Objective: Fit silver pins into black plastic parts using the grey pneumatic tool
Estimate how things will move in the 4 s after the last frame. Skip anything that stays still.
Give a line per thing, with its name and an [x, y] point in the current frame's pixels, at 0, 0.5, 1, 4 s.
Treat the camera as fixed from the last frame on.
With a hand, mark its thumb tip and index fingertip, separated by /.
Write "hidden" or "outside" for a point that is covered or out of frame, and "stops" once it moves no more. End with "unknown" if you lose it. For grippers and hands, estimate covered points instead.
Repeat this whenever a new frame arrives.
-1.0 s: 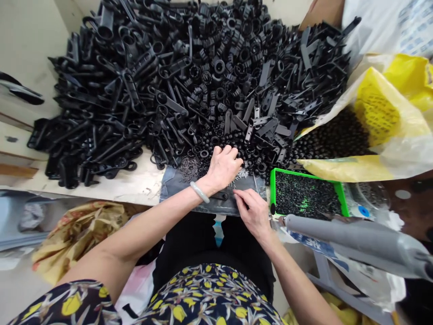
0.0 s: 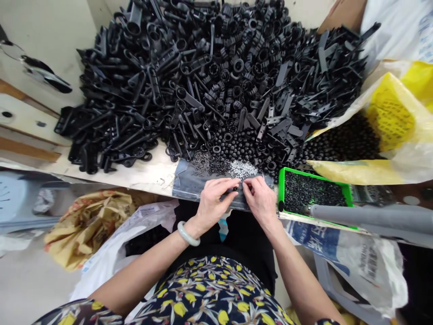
grey pneumatic tool: [378, 219] [378, 219] [378, 219] [282, 174]
left hand: [236, 192]/[239, 182] [237, 193]/[238, 190] stops
right hand: [245, 183]/[245, 185] [248, 185]/[248, 185] [247, 187]/[244, 186] [242, 174]/[241, 182]

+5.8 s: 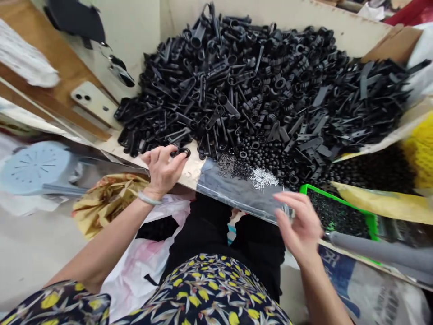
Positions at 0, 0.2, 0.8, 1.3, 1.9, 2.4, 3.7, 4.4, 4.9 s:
black plastic handle part with ring end: [179, 153] [189, 156] [213, 172] [207, 168] [205, 170] [205, 170] [205, 170] [205, 170] [205, 166]
left hand: [185, 159]/[187, 155] [193, 163]/[194, 163] [217, 177]/[216, 173] [213, 168]/[214, 167] [234, 178]/[232, 179] [246, 183]/[245, 184] [247, 200]/[245, 202] [224, 183]/[224, 183] [204, 169]/[205, 162]
right hand: [275, 210]/[274, 200] [255, 192]/[252, 189] [230, 182]/[231, 182] [253, 182]/[252, 182] [240, 185]/[240, 187] [252, 184]/[250, 184] [249, 203]/[245, 198] [249, 200]/[248, 198] [247, 203]/[245, 202]

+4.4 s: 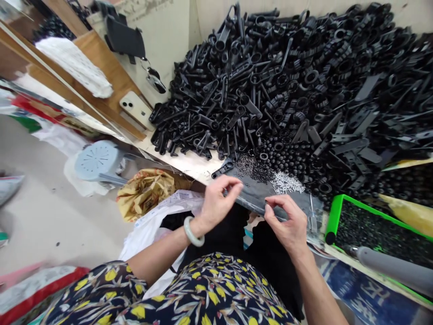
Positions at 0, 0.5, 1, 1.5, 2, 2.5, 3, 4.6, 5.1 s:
black plastic handle part with ring end: [223, 169] [223, 166] [227, 166] [255, 200] [254, 203] [253, 204] [255, 204] [252, 187] [256, 212]
flat black plastic strip: hidden hidden hidden hidden hidden hidden hidden [350, 171] [323, 173]
left hand: [242, 185]/[242, 185] [223, 169]/[223, 163] [224, 173]/[225, 172] [263, 207]/[262, 200] [259, 212]/[260, 203] [257, 214]/[258, 203] [257, 217]/[259, 204] [259, 188]/[255, 185] [270, 213]/[264, 213]
right hand: [268, 206]/[266, 203] [265, 208]/[263, 206] [265, 208]/[263, 205] [261, 208]/[259, 204] [263, 211]/[256, 205] [262, 210]/[258, 206] [262, 206]/[263, 213] [345, 166]/[345, 158] unknown

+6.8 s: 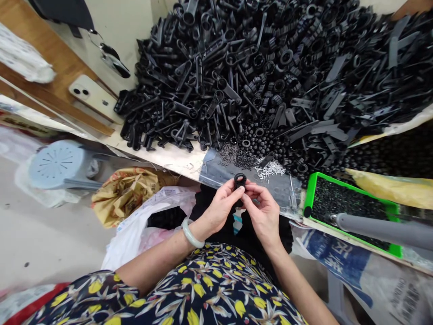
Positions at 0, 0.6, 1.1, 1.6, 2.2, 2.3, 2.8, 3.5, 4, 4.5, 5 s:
black plastic handle part with ring end: [239, 188] [235, 185] [244, 195] [243, 200] [242, 202] [244, 200] [230, 186] [239, 182] [245, 185] [238, 182] [247, 186]
left hand: [248, 187]/[250, 183] [243, 186]/[245, 187] [248, 206]/[252, 198] [247, 212]/[252, 208] [241, 209]/[249, 206] [241, 206]/[248, 202] [236, 196]/[240, 191] [222, 181]/[224, 174] [239, 189]/[246, 187] [221, 163]/[224, 164] [246, 191]/[254, 188]
right hand: [243, 195]/[245, 190] [246, 197]/[256, 185] [244, 199]/[241, 186] [239, 207]/[233, 192] [239, 208]/[236, 193] [239, 206]/[237, 192] [244, 206]/[247, 182] [250, 190]/[249, 186] [262, 173]/[258, 173] [249, 169]/[250, 172] [274, 158]/[274, 152]

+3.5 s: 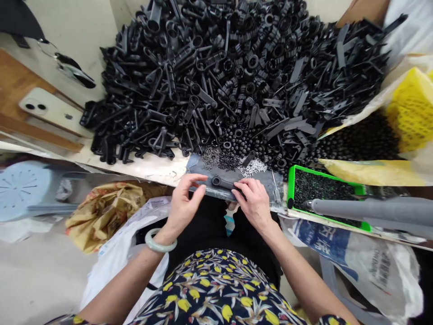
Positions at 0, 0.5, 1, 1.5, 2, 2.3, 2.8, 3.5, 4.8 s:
black plastic handle part with ring end: [224, 183] [230, 186] [223, 184] [233, 187] [224, 179] [230, 182] [235, 185] [229, 185] [236, 187]
small black plastic insert: hidden hidden hidden hidden [265, 149] [261, 146] [237, 181] [231, 183] [238, 184]
left hand: [206, 185]/[207, 178] [225, 190]/[232, 188] [204, 167]/[207, 168] [232, 192]/[239, 188] [225, 180]/[229, 177] [227, 184]/[234, 177] [233, 185]/[236, 182] [230, 186]/[232, 175] [240, 186]/[241, 184]
right hand: [235, 190]/[234, 186] [244, 172]/[241, 173] [232, 170]/[234, 172] [254, 156]/[254, 151] [259, 145]/[262, 141] [257, 141]/[259, 141] [239, 185]/[236, 178] [232, 182]/[235, 184] [244, 186]/[239, 186]

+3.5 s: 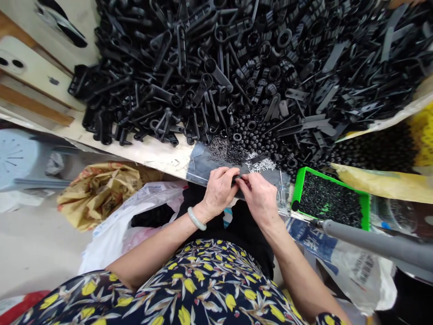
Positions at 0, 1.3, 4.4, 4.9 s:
small black plastic insert: [237, 179] [245, 181] hidden hidden
left hand: [236, 182]/[240, 171] [246, 183]/[248, 182] [171, 217]/[175, 208] [150, 164]/[140, 142]
right hand: [239, 178]/[241, 181] [252, 184]/[247, 183] unknown

